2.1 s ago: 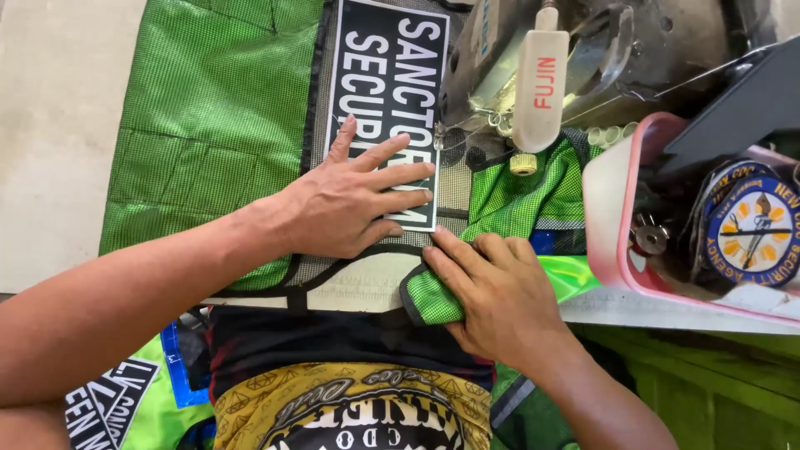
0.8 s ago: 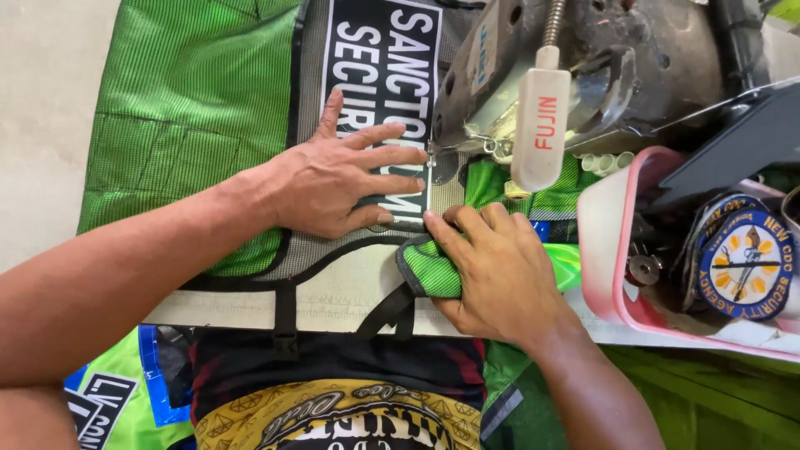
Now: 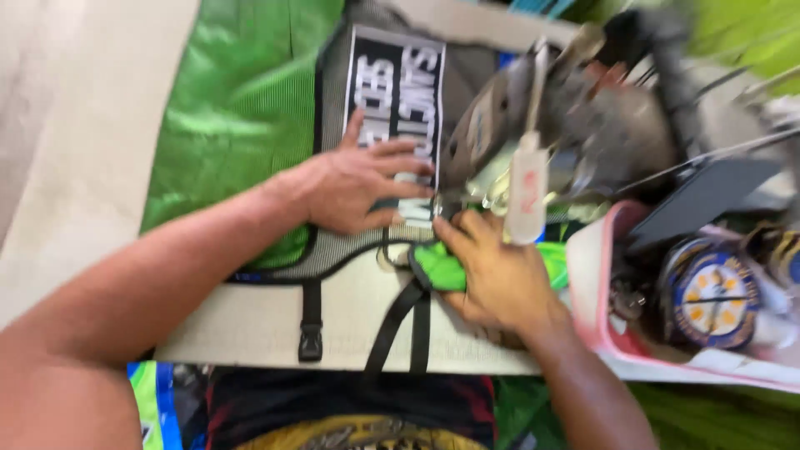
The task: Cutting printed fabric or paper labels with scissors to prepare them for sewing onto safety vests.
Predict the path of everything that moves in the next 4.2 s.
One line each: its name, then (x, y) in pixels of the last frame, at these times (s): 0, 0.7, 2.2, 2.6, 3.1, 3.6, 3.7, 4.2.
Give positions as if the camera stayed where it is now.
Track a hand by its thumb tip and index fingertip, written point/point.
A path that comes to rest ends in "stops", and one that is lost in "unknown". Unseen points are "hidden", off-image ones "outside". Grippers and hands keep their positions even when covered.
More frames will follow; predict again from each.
green and grey mesh safety vest with SANCTORUM SECURITY patch: (319, 138) (324, 130) (321, 123) (334, 114) stops
left hand: (407, 216)/(438, 196) (406, 219)/(431, 205) (404, 205)/(434, 193) (395, 223)/(415, 195) outside outside outside outside
right hand: (444, 295)/(439, 221) (449, 285)/(439, 226) (446, 272)/(444, 217) (450, 268)/(448, 213) (468, 242)/(460, 189) (486, 173)/(502, 172) (478, 196)/(487, 168) (460, 250)/(459, 197)

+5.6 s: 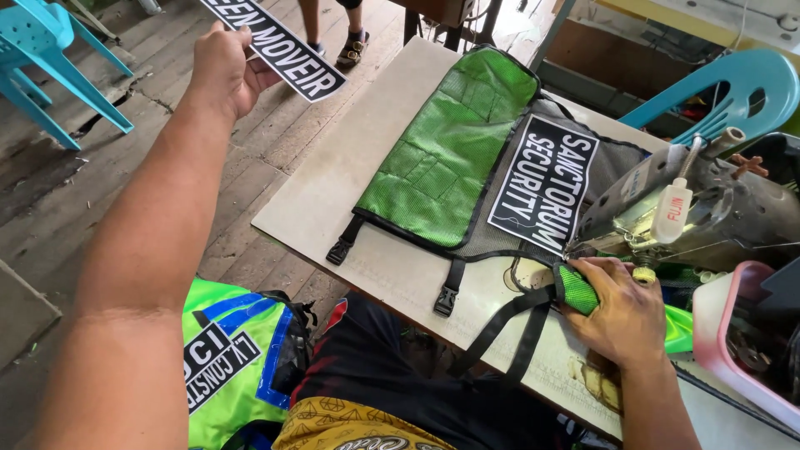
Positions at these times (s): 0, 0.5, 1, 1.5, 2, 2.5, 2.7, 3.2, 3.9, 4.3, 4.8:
black KEEN MOVER label: (269, 41) (261, 43) (264, 52) (264, 79) (271, 39) (274, 37) (271, 56) (215, 51) (239, 82) (493, 31) outside
black SANCTORUM label: hidden hidden hidden outside outside outside (314, 6) outside (239, 13) (578, 20) outside
left hand: (244, 36)/(252, 25) (208, 9)/(250, 19) (261, 54)/(255, 36) (266, 62)/(263, 47) (250, 47)/(256, 44) (282, 51)/(270, 44) (277, 56)/(268, 37) (234, 61)/(237, 52) (252, 71)/(251, 63) (509, 31)/outside outside

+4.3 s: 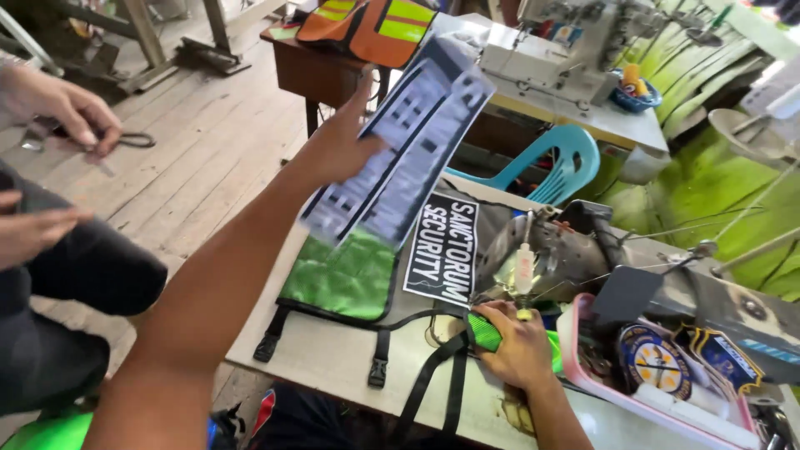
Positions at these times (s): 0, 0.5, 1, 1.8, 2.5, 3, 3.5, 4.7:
black KEEN MOVER label: (369, 156) (453, 80) (355, 168) (311, 201) (294, 194) (291, 193) (295, 200) (295, 202)
black SANCTORUM label: (422, 156) (506, 83) (406, 163) (341, 182) (325, 163) (335, 181) (340, 190) (339, 191)
left hand: (385, 143)/(369, 67) (481, 48)/(458, 35) (372, 158)/(373, 155) (316, 191)/(292, 183) (297, 182)/(293, 178) (298, 184)/(286, 179) (298, 185)/(265, 184) (304, 187)/(293, 176)

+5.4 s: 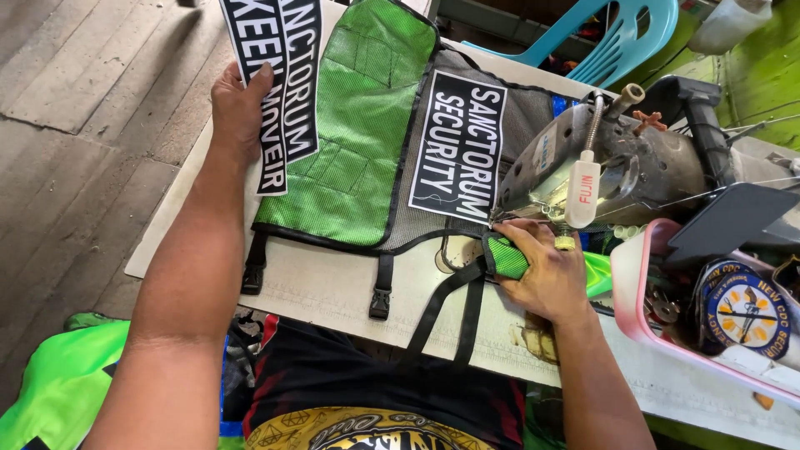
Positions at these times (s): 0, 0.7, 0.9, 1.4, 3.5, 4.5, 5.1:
black KEEN MOVER label: (265, 94) (253, 85) (265, 110) (64, 346) hidden (243, 141) outside
black SANCTORUM label: (300, 72) (286, 61) (300, 89) (117, 307) hidden (295, 124) outside
left hand: (275, 66)/(265, 59) (261, 67)/(255, 64) (258, 77)/(253, 79) (54, 309)/(48, 280) unknown
right hand: (485, 272)/(499, 225) (482, 267)/(494, 223) (496, 275)/(497, 223) (508, 251)/(509, 216) (493, 274)/(497, 223) (497, 274)/(500, 224) (500, 268)/(502, 221)

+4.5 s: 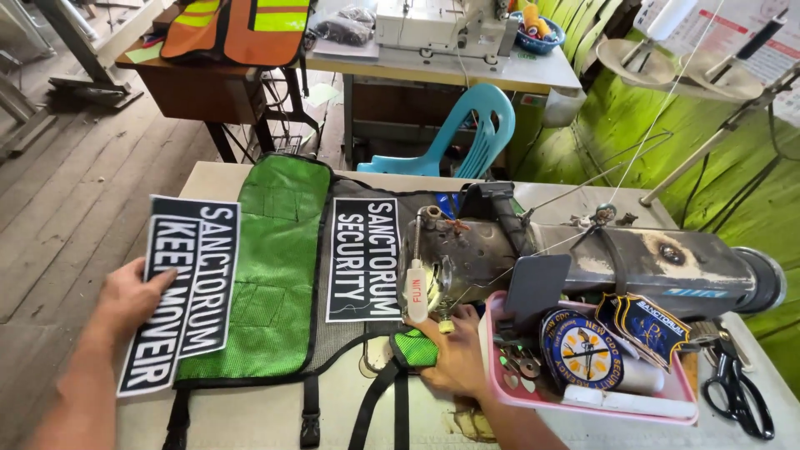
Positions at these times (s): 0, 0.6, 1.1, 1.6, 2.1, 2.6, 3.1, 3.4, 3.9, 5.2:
black KEEN MOVER label: (160, 306) (342, 83) (191, 102) outside (171, 275) (168, 278) (167, 279) (167, 279) (149, 274) (163, 278)
black SANCTORUM label: (210, 278) (361, 99) (229, 98) (71, 97) (210, 246) (209, 247) (210, 252) (209, 251) (190, 243) (201, 243)
left hand: (172, 268)/(170, 269) (360, 33)/outside unknown

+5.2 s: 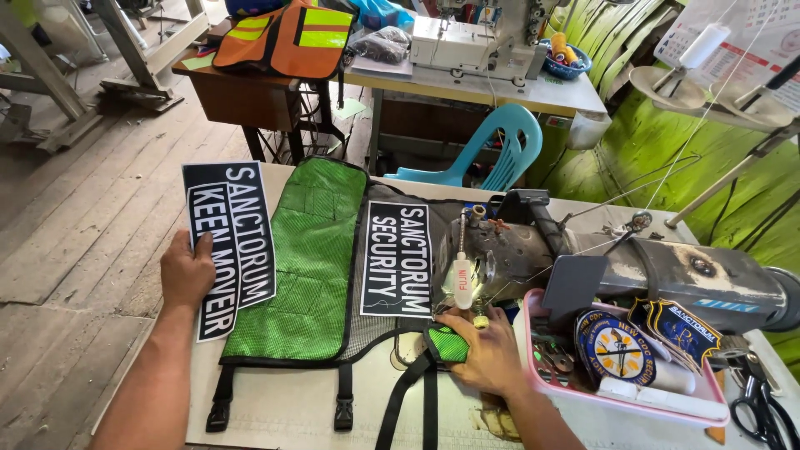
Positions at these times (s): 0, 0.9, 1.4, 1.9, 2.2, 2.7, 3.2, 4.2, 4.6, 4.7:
black KEEN MOVER label: (216, 262) (216, 263) (215, 263) (204, 263) (205, 262) (154, 258) (274, 251) (314, 290) stops
black SANCTORUM label: (251, 234) (252, 235) (252, 237) (241, 231) (243, 232) (162, 206) (317, 221) (347, 276) stops
left hand: (210, 235)/(203, 252) (212, 235)/(210, 241) (210, 236)/(209, 241) (198, 236)/(198, 241) (199, 236)/(201, 239) (154, 240)/(159, 235) (271, 222)/(276, 219) outside outside outside
right hand: (436, 365)/(438, 314) (439, 363)/(439, 315) (445, 361)/(438, 315) (440, 359)/(437, 315) (441, 364)/(438, 316) (439, 365)/(441, 315) (460, 370)/(446, 323) (460, 343)/(453, 308) (455, 355)/(446, 310) (448, 356)/(444, 311)

